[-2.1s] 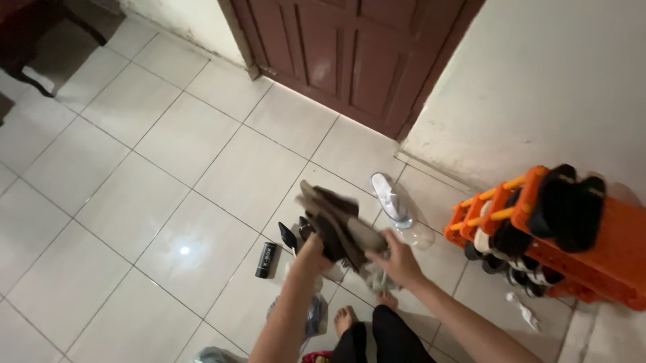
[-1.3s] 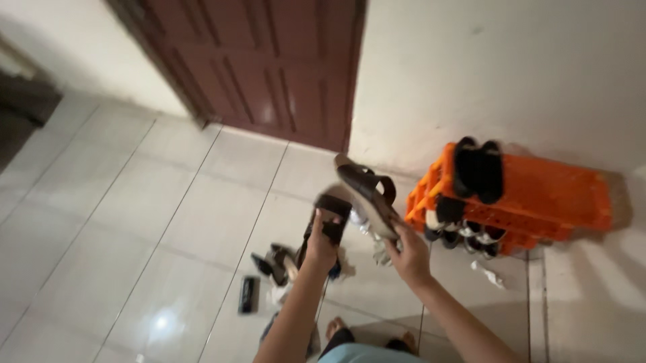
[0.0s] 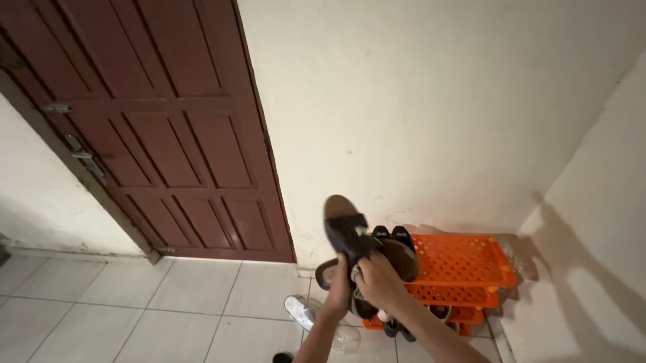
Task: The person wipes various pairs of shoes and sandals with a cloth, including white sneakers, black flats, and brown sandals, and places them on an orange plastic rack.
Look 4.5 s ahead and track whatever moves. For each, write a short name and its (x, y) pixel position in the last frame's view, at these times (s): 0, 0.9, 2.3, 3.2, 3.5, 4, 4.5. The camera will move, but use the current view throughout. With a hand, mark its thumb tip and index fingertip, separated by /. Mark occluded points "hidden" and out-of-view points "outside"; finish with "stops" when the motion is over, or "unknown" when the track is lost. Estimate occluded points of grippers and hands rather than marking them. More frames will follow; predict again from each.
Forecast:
brown buckled sandal: (348, 247) (354, 264) (344, 269) (333, 239) (326, 239) (307, 241) (302, 242)
brown buckled sandal: (389, 262) (391, 284) (399, 266) (364, 262) (362, 258) (348, 252) (347, 239)
off-white wiping cloth: (358, 274) (425, 257) (451, 283) (404, 227) (403, 226) (407, 183) (354, 250)
left hand: (340, 253)/(363, 251) (338, 255)/(364, 265) (339, 282)/(348, 272) (336, 255)/(369, 258) (336, 255)/(368, 255) (321, 263)/(347, 254) (337, 263)/(343, 250)
right hand: (356, 271)/(356, 257) (438, 251)/(429, 238) (433, 245)/(438, 254) (365, 197)/(370, 203) (362, 200)/(371, 203) (418, 171)/(437, 159) (353, 264)/(356, 258)

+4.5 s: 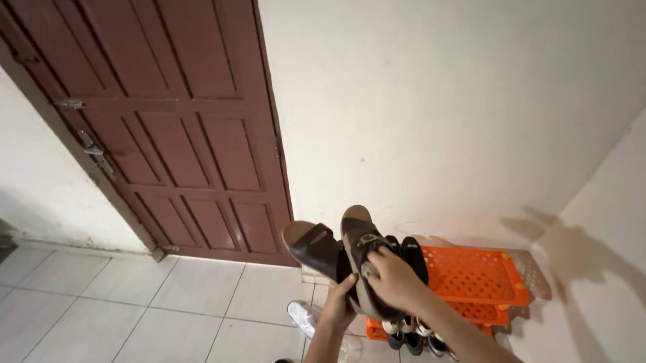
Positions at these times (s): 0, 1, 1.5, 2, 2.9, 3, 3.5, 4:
brown buckled sandal: (319, 253) (303, 254) (307, 250) (320, 254) (341, 256) (334, 259) (334, 259) (338, 266)
brown buckled sandal: (363, 252) (341, 249) (350, 253) (359, 258) (378, 258) (379, 265) (378, 281) (381, 286)
off-white wiping cloth: (371, 264) (357, 276) (360, 273) (370, 272) (384, 252) (400, 248) (389, 215) (417, 221)
left hand: (353, 276)/(358, 263) (335, 275)/(348, 264) (340, 281)/(348, 267) (349, 286)/(359, 274) (385, 286)/(378, 271) (379, 295)/(376, 270) (363, 304)/(373, 281) (359, 305)/(370, 292)
right hand: (371, 278)/(373, 272) (370, 298)/(358, 285) (374, 291)/(360, 275) (377, 286)/(370, 275) (386, 264)/(378, 247) (408, 256)/(394, 242) (397, 223)/(382, 218) (412, 224)/(403, 212)

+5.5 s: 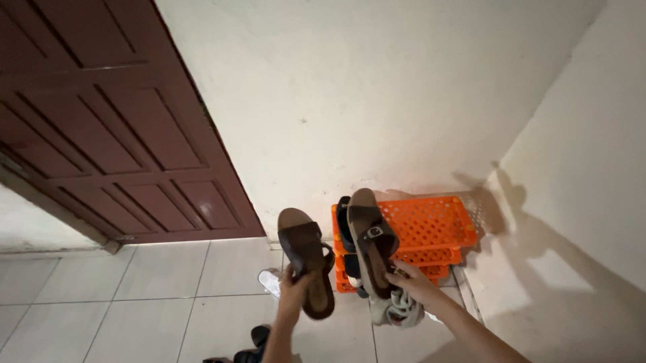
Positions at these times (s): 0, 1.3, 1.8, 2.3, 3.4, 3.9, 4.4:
brown buckled sandal: (307, 262) (374, 224) (399, 193) (423, 199) (421, 282) (414, 281) (407, 259)
brown buckled sandal: (372, 243) (321, 219) (353, 192) (376, 198) (393, 279) (391, 278) (388, 265)
off-white wiping cloth: (398, 309) (402, 259) (421, 235) (441, 242) (441, 300) (432, 294) (422, 260)
left hand: (312, 273)/(304, 262) (323, 242)/(325, 231) (352, 222)/(356, 215) (375, 227)/(380, 224) (395, 293)/(390, 294) (393, 288)/(390, 290) (383, 254)/(379, 251)
right hand: (384, 272)/(387, 262) (389, 227)/(389, 224) (415, 204)/(421, 195) (437, 210)/(444, 201) (434, 283)/(436, 283) (423, 280)/(425, 278) (415, 241)/(415, 242)

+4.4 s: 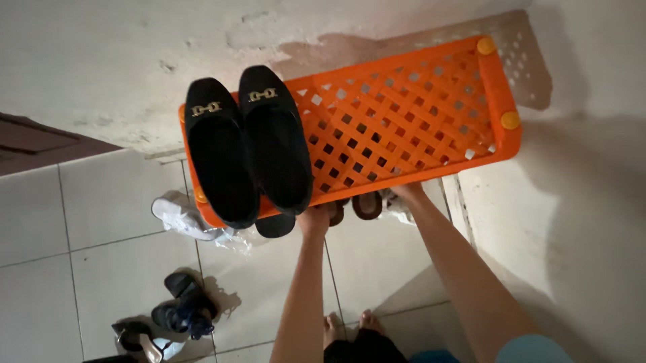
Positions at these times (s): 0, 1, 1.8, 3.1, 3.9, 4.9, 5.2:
brown buckled sandal: (366, 205) (361, 201) (362, 193) (356, 189) (356, 189) hidden hidden
brown buckled sandal: (334, 212) (334, 207) (337, 201) (323, 200) (323, 200) hidden hidden
off-white wiping cloth: (396, 206) (377, 219) (381, 213) (382, 268) outside outside outside
left hand: (320, 200)/(312, 195) (344, 213)/(320, 191) (337, 214)/(321, 192) (303, 315)/(297, 281) outside outside outside
right hand: (380, 167)/(380, 165) (367, 195)/(372, 187) (367, 181)/(369, 175) (372, 244)/(382, 249) outside outside outside

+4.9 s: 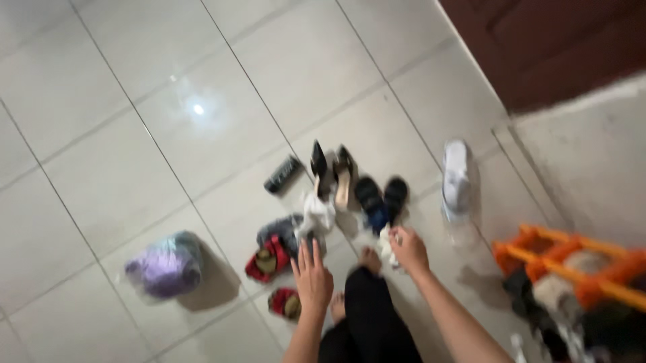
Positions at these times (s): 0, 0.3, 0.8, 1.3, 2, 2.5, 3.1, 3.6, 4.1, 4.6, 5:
off-white wiping cloth: (389, 247) (361, 210) (349, 198) (346, 205) (363, 203) (387, 248) outside hidden hidden hidden hidden
black pointed mule with gold buckle: (319, 168) (319, 168) (319, 162) (315, 172) (305, 179) (262, 113) (505, 148) outside outside outside outside
black pointed mule with gold buckle: (343, 176) (343, 176) (343, 164) (344, 174) (376, 157) (366, 146) outside outside outside outside outside
left hand: (323, 268)/(313, 240) (316, 222)/(306, 200) (323, 184)/(315, 174) (323, 191)/(314, 183) (316, 187)/(311, 175) (273, 148)/(242, 122) outside unknown
right hand: (391, 239)/(392, 235) (357, 199)/(362, 196) (340, 183)/(355, 177) (337, 192)/(350, 189) (366, 181)/(378, 177) (380, 213)/(384, 192) unknown

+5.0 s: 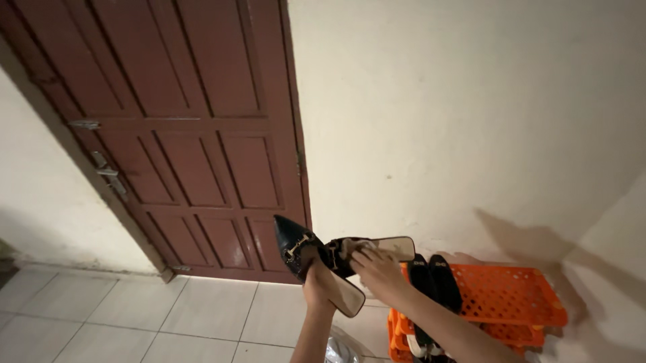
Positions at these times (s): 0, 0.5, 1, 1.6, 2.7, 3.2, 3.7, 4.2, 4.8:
off-white wiping cloth: (361, 248) (421, 253) (449, 263) (484, 273) (448, 279) (403, 273) (420, 266) (396, 281) (340, 309)
black pointed mule with gold buckle: (314, 265) (346, 258) (369, 269) (393, 274) (355, 272) (328, 287) (322, 294) (338, 289) (322, 275)
black pointed mule with gold buckle: (365, 254) (399, 249) (417, 269) (447, 286) (396, 280) (379, 277) (372, 271) (378, 296) (381, 291)
left hand: (313, 264)/(318, 256) (350, 256)/(357, 256) (368, 270)/(376, 261) (395, 274)/(400, 262) (352, 271)/(358, 262) (324, 285)/(331, 275) (318, 289)/(324, 280) (331, 279)/(341, 295) (304, 276)/(329, 274)
right hand: (366, 280)/(354, 262) (405, 264)/(391, 248) (462, 280)/(446, 267) (494, 286)/(483, 274) (418, 305)/(406, 286) (406, 297)/(388, 276) (417, 271)/(408, 255) (397, 280)/(395, 264) (351, 326)/(339, 309)

